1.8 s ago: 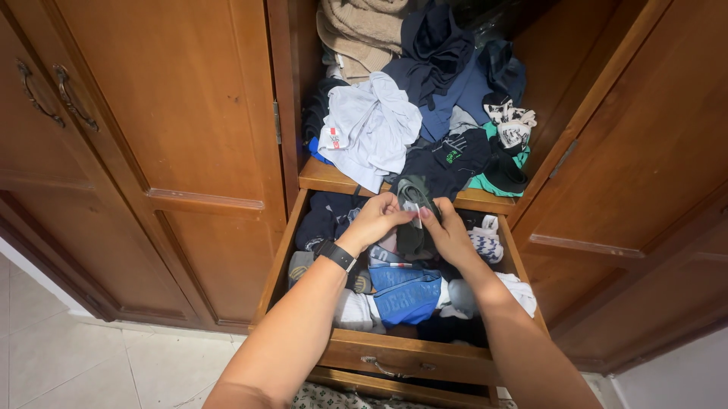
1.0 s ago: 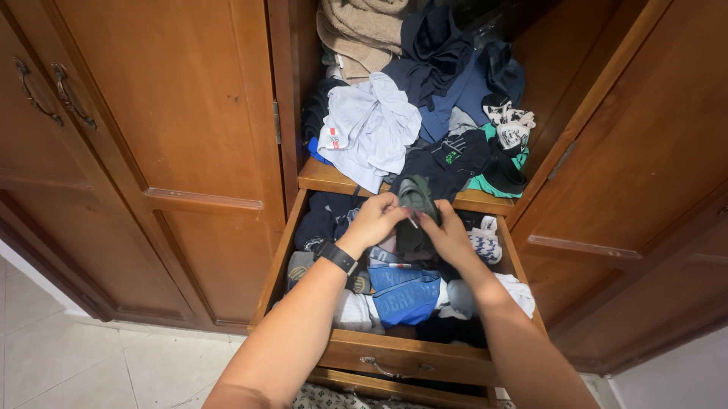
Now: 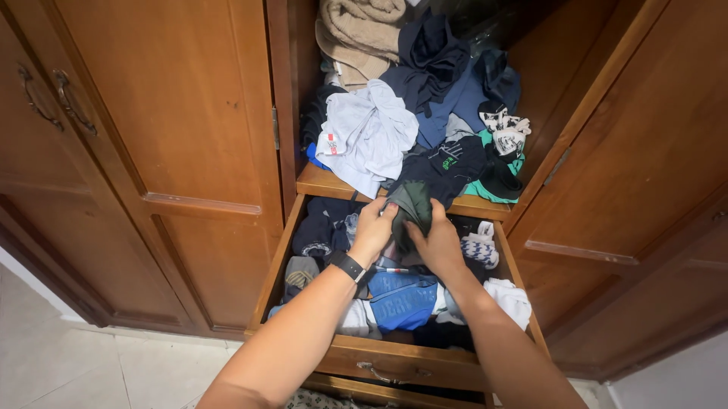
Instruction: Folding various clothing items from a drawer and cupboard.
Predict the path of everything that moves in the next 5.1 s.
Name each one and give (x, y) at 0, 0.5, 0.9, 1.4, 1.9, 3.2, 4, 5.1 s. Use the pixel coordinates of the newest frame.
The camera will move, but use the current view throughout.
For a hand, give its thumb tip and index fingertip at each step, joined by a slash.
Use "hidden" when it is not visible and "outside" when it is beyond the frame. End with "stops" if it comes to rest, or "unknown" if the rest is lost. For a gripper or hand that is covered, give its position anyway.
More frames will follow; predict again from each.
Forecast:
dark green underwear: (409, 211) (415, 206) (427, 218) (415, 233) (443, 218) (441, 209) (426, 223) (420, 234)
left hand: (396, 207)/(398, 204) (390, 203)/(391, 195) (417, 202)/(413, 205) (407, 198)/(414, 202) (422, 207)/(420, 215) (422, 234)/(422, 218) (416, 209)/(425, 203) (409, 198)/(412, 208)
right hand: (408, 223)/(427, 198) (417, 230)/(428, 210) (428, 231)/(422, 209) (434, 242)/(418, 214) (464, 222)/(451, 200) (452, 223)/(459, 193) (452, 222)/(445, 203) (440, 231)/(429, 210)

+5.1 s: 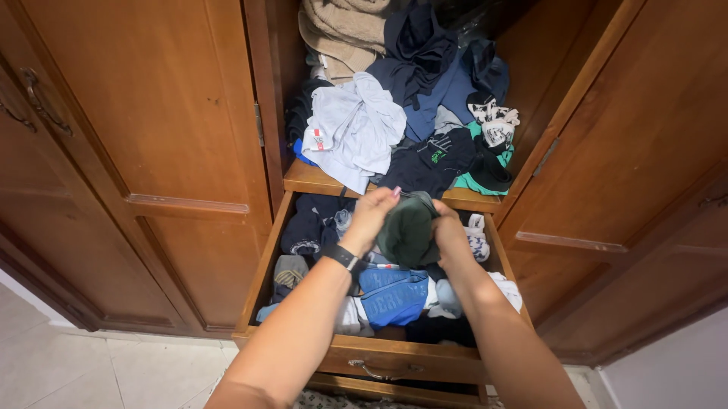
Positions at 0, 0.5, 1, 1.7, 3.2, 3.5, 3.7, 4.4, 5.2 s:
dark green underwear: (408, 229) (416, 227) (414, 221) (411, 214) (424, 208) (423, 207) (421, 205) (413, 202) (421, 202)
left hand: (396, 194)/(400, 203) (411, 224)/(416, 206) (413, 226)/(400, 207) (385, 211)/(383, 199) (403, 222)/(396, 205) (394, 216)/(389, 198) (400, 231)/(391, 199) (402, 230)/(387, 188) (412, 225)/(391, 196)
right hand: (428, 226)/(417, 205) (436, 220)/(429, 204) (436, 220)/(432, 209) (408, 229)/(420, 190) (423, 209)/(440, 198) (424, 209)/(441, 195) (424, 209)/(439, 195) (404, 231)/(417, 183) (415, 213)/(427, 200)

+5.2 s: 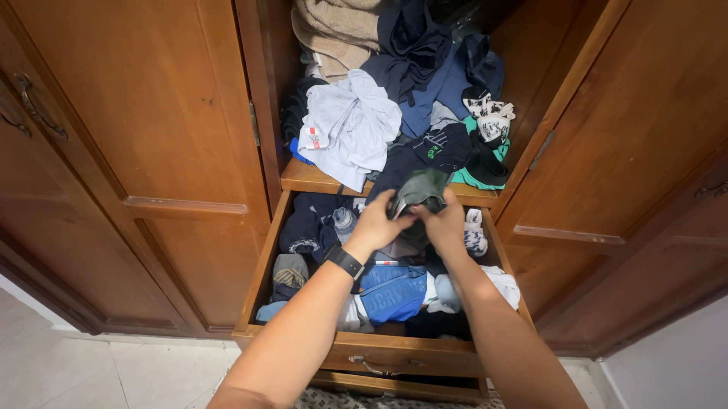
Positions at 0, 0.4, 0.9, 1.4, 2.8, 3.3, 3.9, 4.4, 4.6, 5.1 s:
dark green underwear: (419, 198) (424, 198) (422, 194) (406, 211) (413, 217) (410, 204) (427, 202) (418, 210) (421, 213) (434, 189)
left hand: (410, 221)/(388, 192) (407, 228)/(392, 211) (399, 199)/(398, 190) (380, 185)/(387, 189) (393, 199)/(398, 203) (391, 212)/(392, 211) (391, 216)/(405, 196) (396, 204)/(413, 205) (396, 209)/(416, 210) (402, 206)/(414, 200)
right hand: (413, 209)/(424, 195) (419, 209)/(429, 188) (409, 206)/(433, 183) (404, 220)/(408, 198) (419, 219)/(419, 195) (414, 210)/(415, 191) (441, 204)/(440, 184) (434, 209)/(430, 192) (439, 207)/(426, 194) (464, 185)/(438, 179)

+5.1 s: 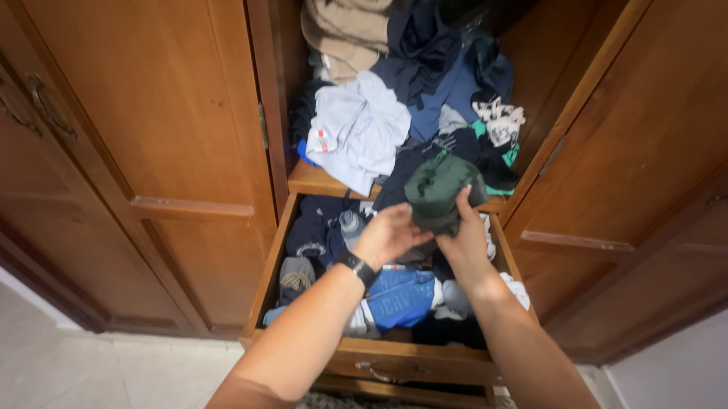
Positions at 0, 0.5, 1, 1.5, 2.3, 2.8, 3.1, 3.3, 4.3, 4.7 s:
dark green underwear: (441, 193) (421, 218) (391, 203) (404, 212) (430, 224) (396, 297) (398, 299) (399, 302) (405, 305) (410, 300)
bright blue underwear with lettered waistband: (402, 298) (402, 298) (402, 298) (402, 298) (402, 298) (393, 258) (382, 247) (381, 252) (394, 256) (402, 263)
left hand: (410, 209)/(421, 203) (407, 200)/(417, 198) (385, 191)/(387, 184) (399, 201)/(405, 197) (426, 226)/(413, 209) (376, 266)/(398, 238) (394, 304)/(392, 269) (387, 307)/(395, 270) (383, 318)/(396, 284) (395, 314)/(392, 274)
right hand: (470, 190)/(445, 184) (435, 203)/(437, 203) (403, 228)/(419, 205) (436, 213)/(437, 215) (435, 227)/(435, 208) (399, 296)/(396, 268) (402, 296)/(407, 262) (401, 302)/(406, 260) (395, 309)/(399, 272) (419, 229)/(424, 227)

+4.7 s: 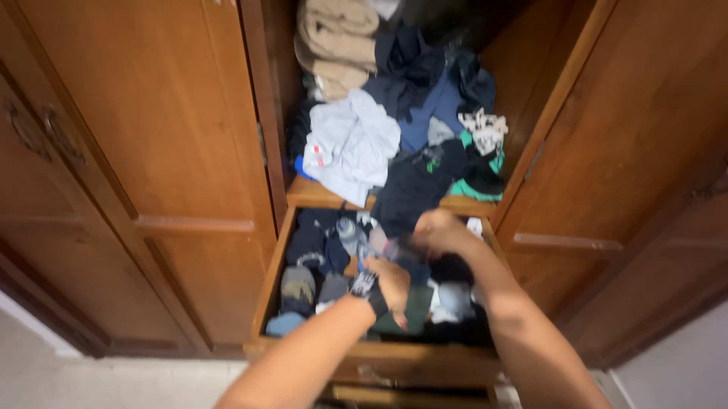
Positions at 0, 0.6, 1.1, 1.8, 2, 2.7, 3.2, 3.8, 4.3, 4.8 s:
dark green underwear: (408, 309) (398, 323) (388, 309) stops
navy boxer briefs with stripes and green logo: (419, 184) (403, 192) (397, 209) (360, 212) (350, 211) (357, 213) (374, 231) (363, 227) (371, 224) (349, 229)
bright blue underwear with lettered waistband: (399, 273) (411, 282) (370, 267) (370, 267) (370, 267) (370, 267) hidden hidden hidden hidden
left hand: (395, 325)/(391, 285) (416, 314)/(397, 289) (377, 216)/(379, 187) (345, 185)/(345, 183) (353, 188)/(347, 189) (360, 193)/(340, 189) (374, 225)/(367, 213) (366, 204)/(353, 209) (345, 198)/(331, 185) (350, 196)/(362, 185)
right hand: (415, 240)/(419, 237) (449, 152)/(456, 146) (438, 167)/(441, 161) (402, 213)/(395, 200) (400, 203)/(398, 179) (369, 225)/(383, 201) (400, 204)/(401, 199) (379, 209)/(377, 207) (425, 200)/(423, 182) (355, 243)/(363, 188)

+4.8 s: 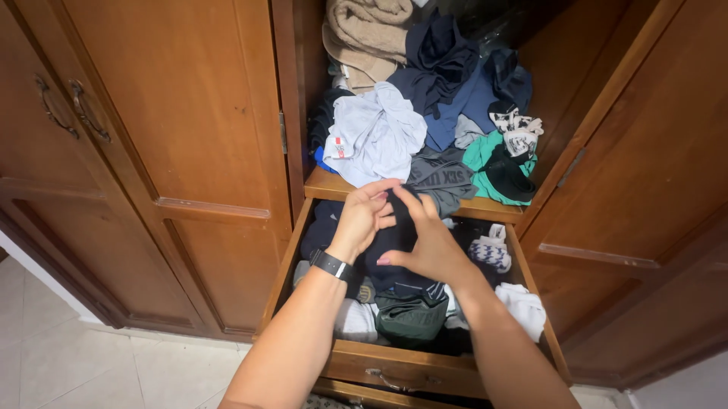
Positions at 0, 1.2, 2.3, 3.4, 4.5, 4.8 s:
navy boxer briefs with stripes and green logo: (398, 245) (450, 239) (457, 245) (417, 275) (410, 259) (412, 267)
left hand: (383, 195)/(396, 183) (400, 197)/(403, 198) (420, 242)/(432, 207) (410, 203)/(429, 194) (400, 223)/(404, 211) (410, 240)/(414, 231)
right hand: (388, 249)/(401, 189) (520, 158)/(510, 152) (523, 177)/(514, 173) (421, 229)/(414, 207) (467, 208)/(460, 206) (462, 233)/(457, 225)

